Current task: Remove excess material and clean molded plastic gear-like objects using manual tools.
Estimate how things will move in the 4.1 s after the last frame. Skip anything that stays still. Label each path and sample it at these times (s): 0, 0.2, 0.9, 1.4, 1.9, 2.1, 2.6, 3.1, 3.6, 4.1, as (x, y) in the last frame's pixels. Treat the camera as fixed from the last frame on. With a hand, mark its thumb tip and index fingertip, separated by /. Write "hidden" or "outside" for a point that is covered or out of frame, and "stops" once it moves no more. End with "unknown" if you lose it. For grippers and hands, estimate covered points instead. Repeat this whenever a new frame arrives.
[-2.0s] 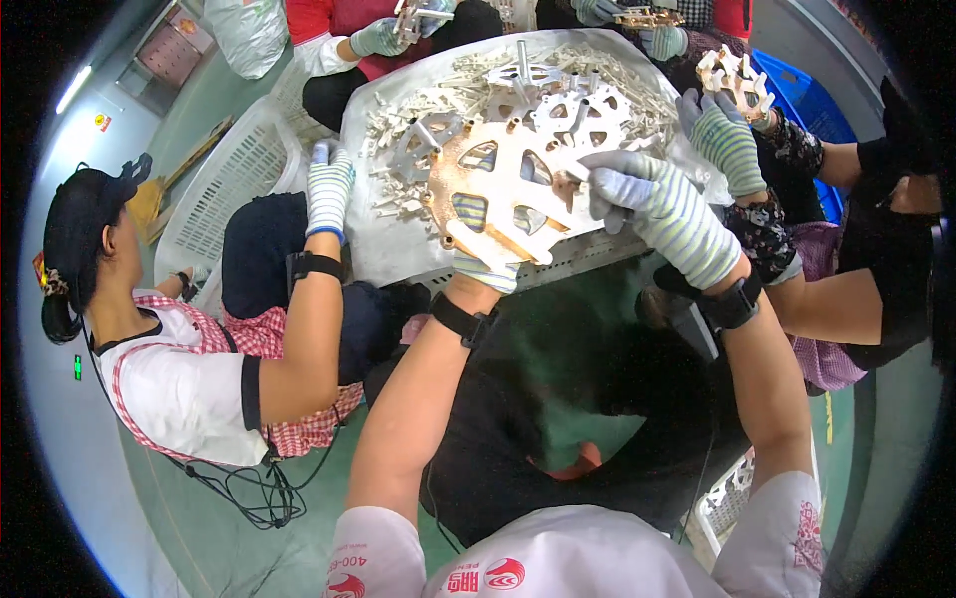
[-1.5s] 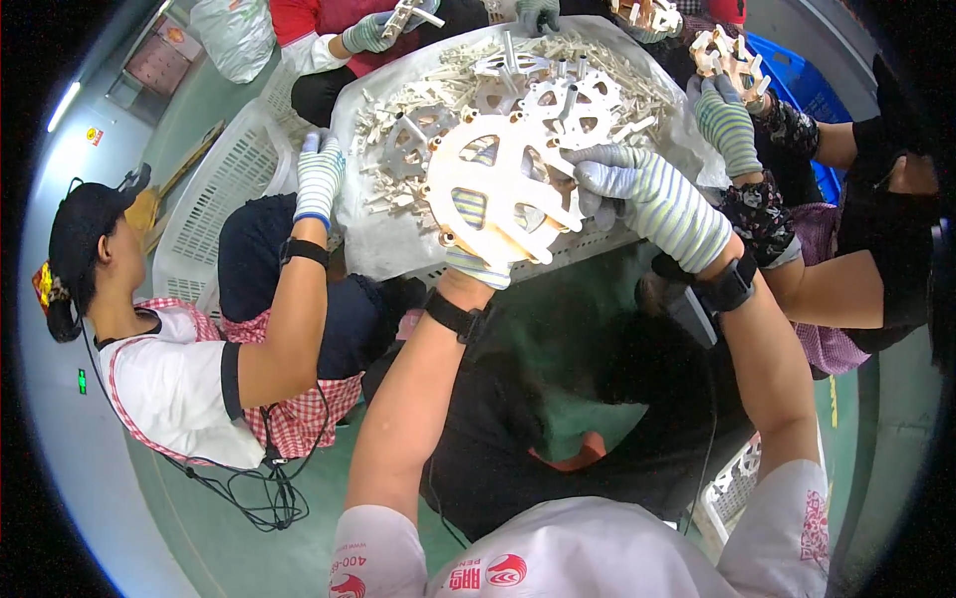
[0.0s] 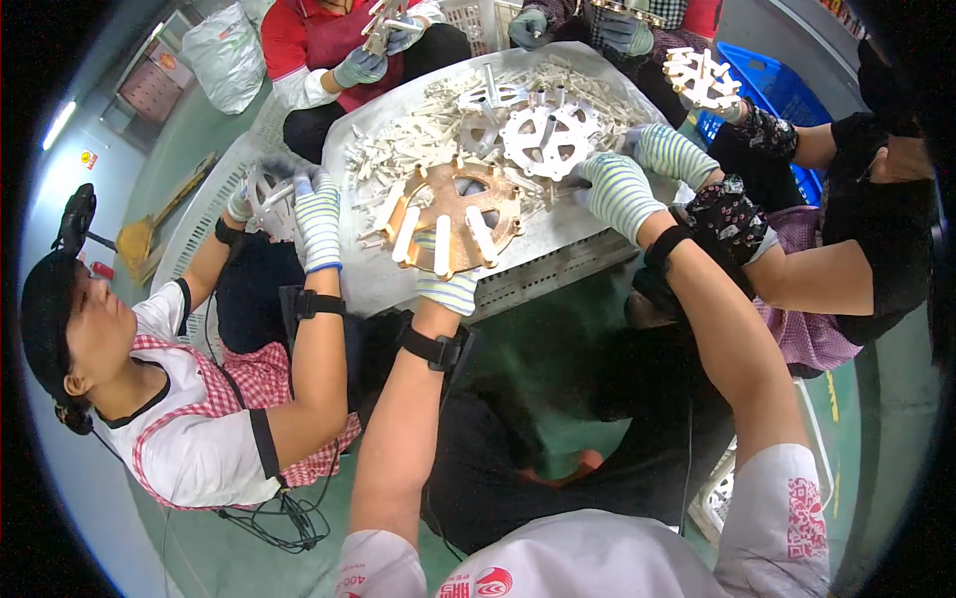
copper-colored gear-like disc: (453, 214) (460, 213) (478, 218) (485, 219) (471, 210) (468, 210) (478, 213) (473, 213) (469, 214) (476, 210)
small white strip: (481, 236) (483, 231) (490, 234) (509, 250) (492, 245) (493, 244) (499, 252) (492, 255) (467, 253) (467, 250)
small white strip: hidden hidden hidden hidden (564, 177) (546, 180) (532, 211) (527, 215) (519, 246) (518, 244)
left hand: (476, 217)/(465, 188) (477, 217)/(475, 193) (520, 217)/(493, 181) (528, 235)/(518, 208) (495, 219)/(490, 176) (518, 215)/(494, 168) (529, 222)/(514, 174) (517, 236)/(498, 190) (522, 243)/(502, 206) (522, 223)/(502, 177)
right hand: (582, 191)/(581, 179) (580, 190)/(580, 179) (588, 184)/(588, 180) (557, 205)/(554, 187) (583, 171)/(576, 171) (578, 173)/(562, 183) (559, 198)/(542, 209) (555, 203)/(539, 211) (546, 221)/(537, 228) (578, 188)/(561, 192)

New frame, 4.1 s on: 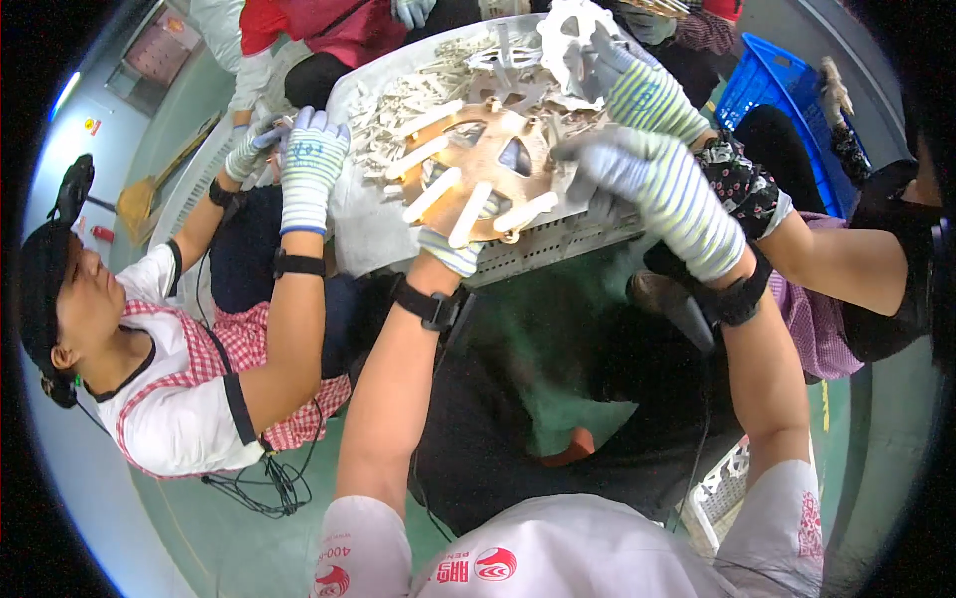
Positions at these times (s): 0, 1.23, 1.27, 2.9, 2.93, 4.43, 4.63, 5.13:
copper-colored gear-like disc: (481, 172) (510, 167) (507, 166) hidden hidden hidden hidden (511, 184)
small white strip: (469, 214) (469, 191) (465, 192) hidden hidden hidden hidden hidden
small white strip: (524, 212) (508, 225) (504, 226) hidden hidden hidden hidden hidden
left hand: (530, 189)/(512, 139) (563, 174)/(563, 144) (564, 175)/(566, 148) unknown
right hand: (595, 156)/(576, 159) (572, 149)/(570, 136) (573, 151)/(571, 138) (567, 190)/(550, 198) (567, 195)/(551, 202) (619, 129)/(623, 126) (580, 163)/(579, 151) (592, 150)/(587, 151)

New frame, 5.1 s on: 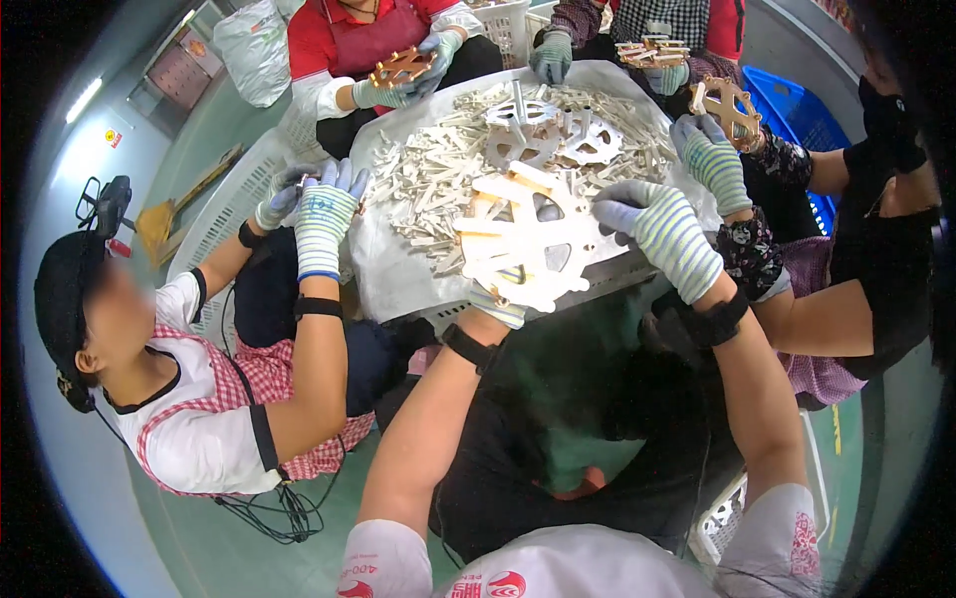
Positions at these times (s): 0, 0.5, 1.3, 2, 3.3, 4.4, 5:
copper-colored gear-like disc: (526, 239) (506, 228) (499, 240) (480, 225) (505, 226) (502, 238) (561, 246)
small white strip: hidden (511, 282) (518, 303) (477, 276) hidden hidden hidden
small white strip: (583, 218) (547, 218) (543, 276) (510, 251) hidden hidden hidden
small white strip: hidden hidden (547, 235) (522, 215) hidden hidden hidden
small white strip: hidden hidden hidden hidden (579, 170) (549, 220) hidden
left hand: (567, 252)/(557, 206) (549, 257)/(536, 211) (553, 264)/(542, 217) (526, 243)/(509, 199) (551, 247)/(538, 200) (556, 260)/(553, 208) (589, 276)/(592, 229)
right hand: (599, 207)/(595, 206) (582, 215)/(571, 220) (572, 227)/(562, 231) (657, 150)/(643, 143) (590, 186)/(581, 184) (570, 221)/(561, 214) (590, 265)/(583, 246)

